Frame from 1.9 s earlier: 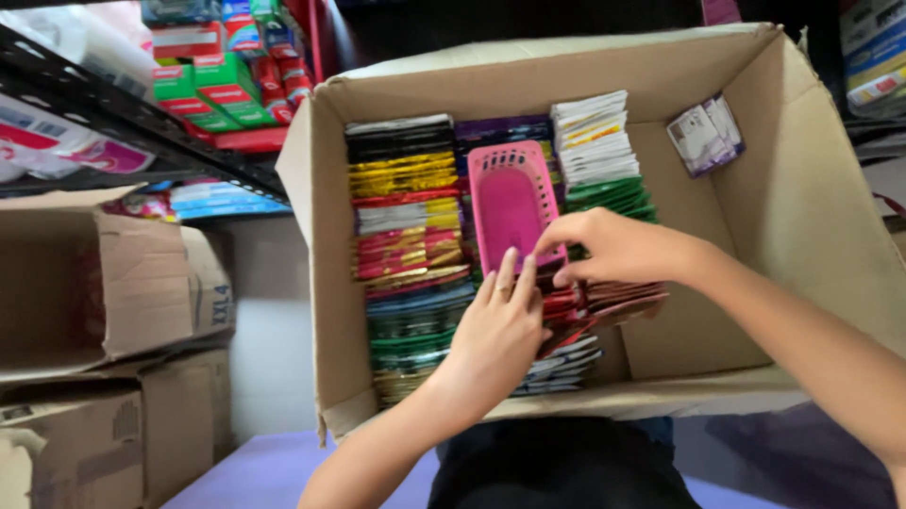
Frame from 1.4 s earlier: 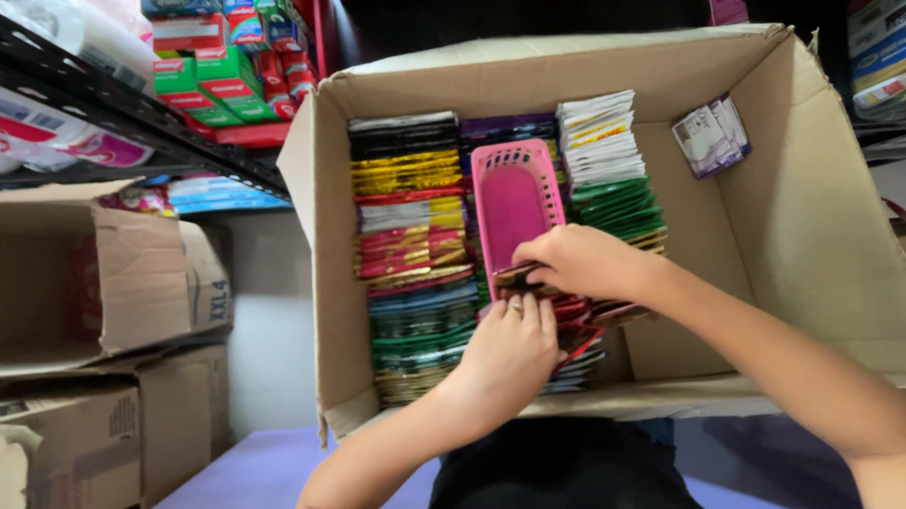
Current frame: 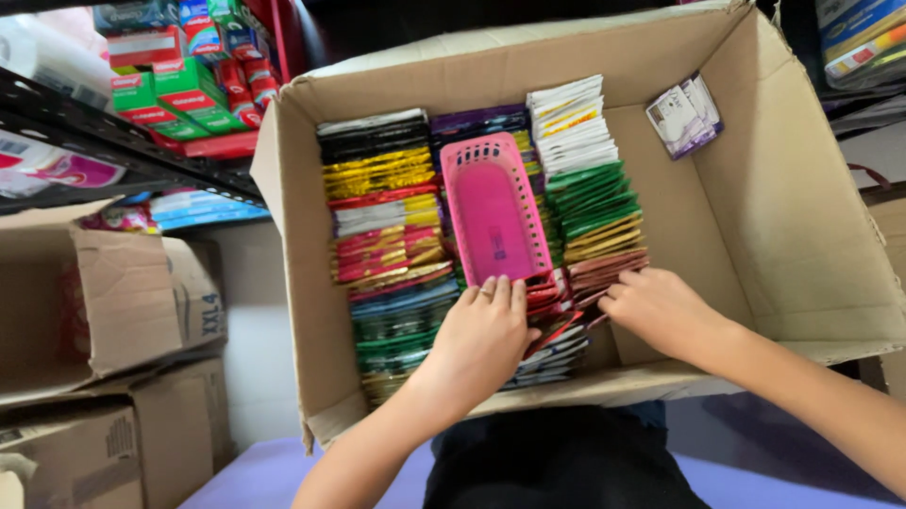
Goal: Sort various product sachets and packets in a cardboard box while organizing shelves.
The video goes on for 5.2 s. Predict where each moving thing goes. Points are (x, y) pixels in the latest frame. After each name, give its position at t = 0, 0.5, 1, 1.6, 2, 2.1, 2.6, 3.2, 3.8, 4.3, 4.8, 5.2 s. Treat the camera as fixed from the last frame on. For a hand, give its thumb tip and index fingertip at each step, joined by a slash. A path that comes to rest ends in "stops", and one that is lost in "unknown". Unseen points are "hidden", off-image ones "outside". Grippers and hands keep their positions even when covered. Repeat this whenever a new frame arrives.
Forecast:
bunch of red and black sachets: (545, 290) (545, 290) (545, 290) (545, 290) (545, 290) (545, 290) (503, 292) (501, 295) (509, 300) (499, 295) (501, 286) (523, 242)
left hand: (536, 333)/(513, 282) (536, 330)/(512, 282) (534, 328)/(511, 280) (528, 332)/(511, 279) (523, 352)/(511, 298) (525, 360)/(513, 306) (522, 363)/(509, 319) (522, 359)/(510, 318) (518, 357)/(506, 313) stops
right hand: (625, 316)/(617, 311) (625, 310)/(619, 305) (628, 343)/(632, 341) (627, 344)/(624, 338) (536, 277)/(524, 262) (527, 285)/(513, 269) (511, 277)/(501, 271) (513, 303)/(514, 289) (525, 308)/(514, 299) (516, 299)/(515, 291) (521, 282)/(517, 275) (551, 246)/(551, 231)

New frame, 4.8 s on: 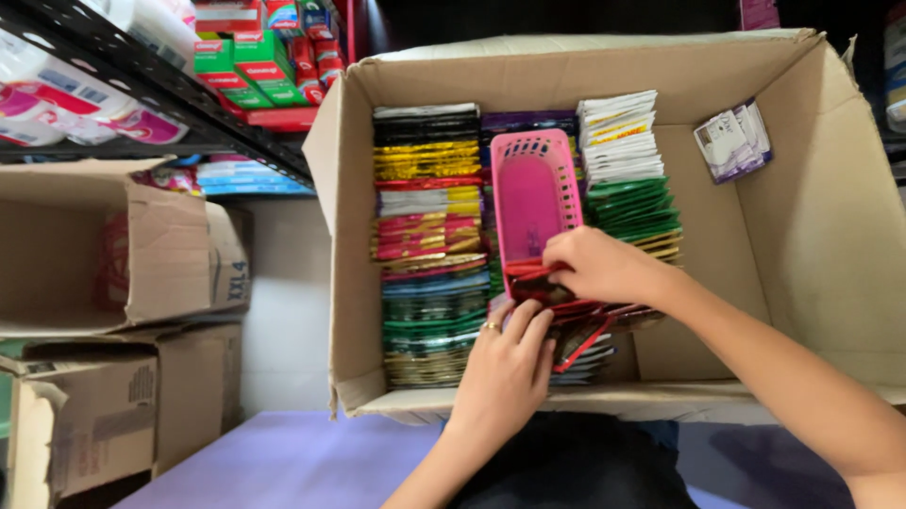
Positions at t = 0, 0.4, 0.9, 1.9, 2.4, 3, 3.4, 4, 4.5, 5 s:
bunch of red and black sachets: (541, 279) (573, 235) (670, 340) (647, 322) stops
bunch of red and black sachets: hidden (573, 308) (573, 308) (573, 308) (573, 308) (564, 313) (556, 305) (544, 291) (538, 285) (540, 281)
right hand: (557, 280)/(553, 273) (594, 246)/(596, 231) (694, 337)/(689, 333) (674, 322)/(664, 308) (613, 288)/(607, 277) (556, 307)/(543, 296) (554, 285)/(548, 284) (562, 315)/(553, 304) (555, 297)/(562, 292) (561, 285)/(552, 284)

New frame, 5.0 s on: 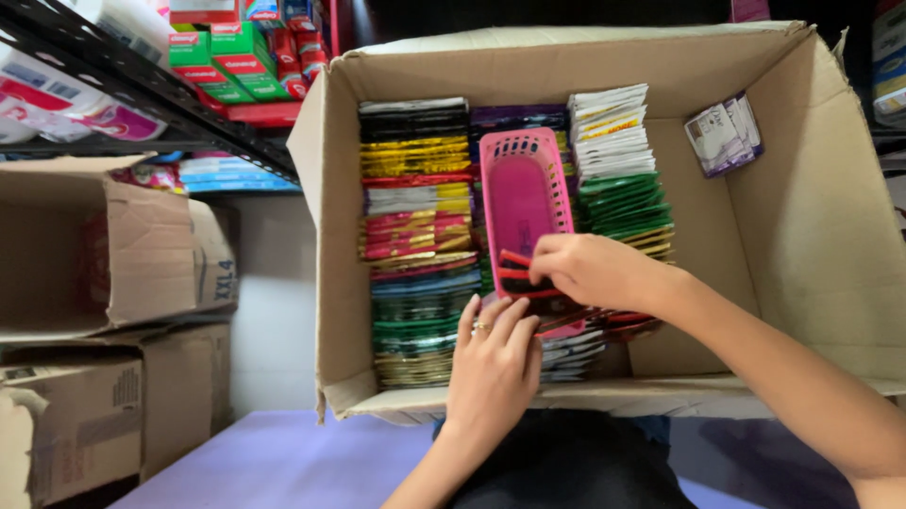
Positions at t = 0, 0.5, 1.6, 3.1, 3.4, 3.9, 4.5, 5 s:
bunch of red and black sachets: (528, 276) (527, 273) (644, 274) hidden hidden hidden (671, 309) (671, 309)
thin bunch of red and black sachets: (562, 320) (562, 320) (552, 301) (561, 299) (550, 299) (622, 304) (658, 342) (644, 353)
left hand: (534, 341)/(532, 317) (534, 340)/(533, 320) (508, 343)/(528, 312) (513, 321)/(520, 306) (505, 311)/(498, 307) (595, 317)/(599, 289) (615, 349)/(622, 335) (613, 335)/(615, 327)
right hand: (550, 279)/(540, 278) (539, 288)/(544, 279) (694, 293)/(689, 281) (591, 308)/(581, 272) (588, 292)/(586, 278) (655, 323)/(663, 309) (689, 360)/(685, 343) (668, 382)/(635, 370)

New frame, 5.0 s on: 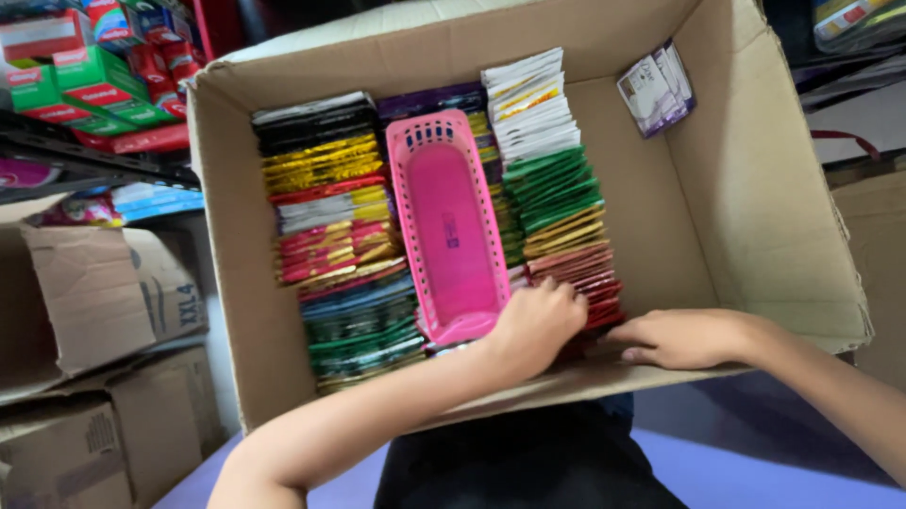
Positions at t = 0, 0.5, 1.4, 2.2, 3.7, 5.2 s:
thin bunch of red and black sachets: (596, 335) (604, 324) (614, 320) (595, 302) stops
bunch of white and purple sachets: (655, 89) (655, 89) (655, 89) (655, 89) (639, 82) (697, 287)
left hand: (564, 321)/(565, 312) (589, 313)/(591, 301) (593, 321)/(603, 303) (582, 319)/(598, 225) (570, 330)/(611, 303) (571, 331)/(596, 310)
right hand: (623, 360)/(594, 350) (625, 357)/(591, 349) (634, 300)/(647, 300) (596, 340)/(587, 331) (644, 95)/(667, 38) (720, 276)/(705, 270)

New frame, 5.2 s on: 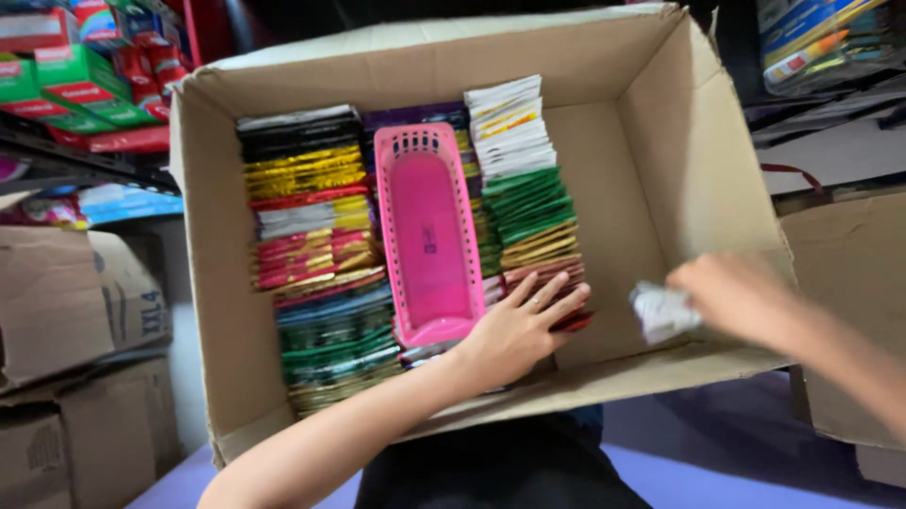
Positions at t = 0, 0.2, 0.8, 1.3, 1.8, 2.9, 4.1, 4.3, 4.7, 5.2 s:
pink plastic basket: (429, 233) (429, 233) (429, 233) (429, 233) (429, 233) (427, 219) (433, 213) (440, 216) (445, 211) (452, 208)
bunch of white and purple sachets: (665, 311) (606, 343) (565, 351) (564, 356) (565, 355) (556, 350) stops
left hand: (547, 349)/(570, 329) (542, 351)/(562, 331) (537, 362)/(548, 340) (540, 355)/(549, 341) (541, 348)/(572, 320) (463, 251)/(471, 214) (410, 212)/(377, 156) (406, 218)/(383, 160) (414, 216)/(384, 161) (428, 227)/(392, 171)
right hand: (686, 301)/(673, 295) (640, 339)/(637, 338) (600, 362)/(586, 353) (589, 375)/(562, 358) (611, 362)/(598, 356) (606, 281)/(576, 268) (582, 92)/(546, 95) (556, 87)/(518, 96) (563, 128)/(521, 145) (586, 168)/(537, 184)

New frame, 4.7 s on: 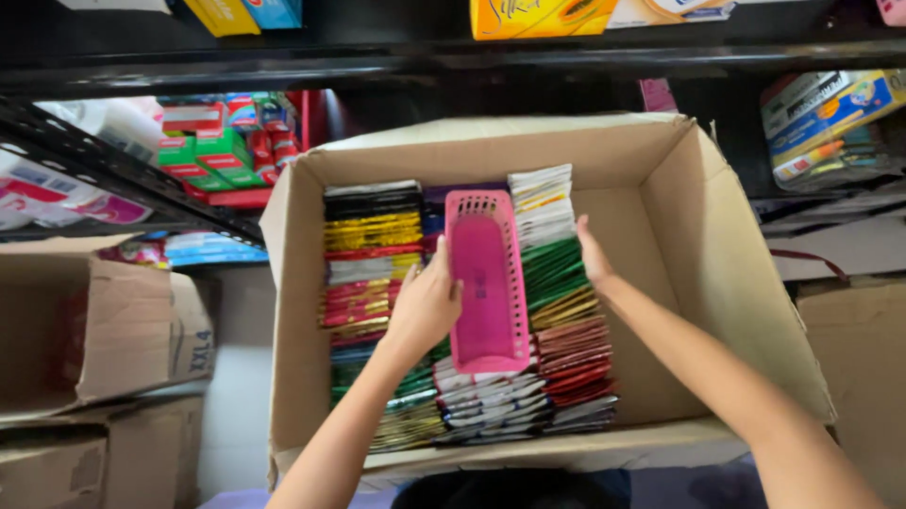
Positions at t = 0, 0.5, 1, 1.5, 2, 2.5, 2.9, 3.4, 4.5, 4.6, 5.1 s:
pink plastic basket: (486, 280) (491, 277) (492, 273) (487, 279) (454, 261) (471, 270) (531, 270) (676, 201) outside outside outside
left hand: (458, 283)/(437, 236) (470, 293)/(443, 244) (467, 295)/(443, 245) (461, 294)/(437, 246) (417, 274)/(400, 227) (437, 281)/(424, 232) (492, 279)/(464, 226) (629, 253)/(520, 63) unknown
right hand: (592, 212)/(554, 223) (612, 250)/(568, 260) (633, 306)/(603, 326) (603, 286)/(595, 297) (594, 197)/(571, 205) (579, 186)/(576, 183) (551, 300)/(556, 236) (754, 261)/(770, 91) unknown

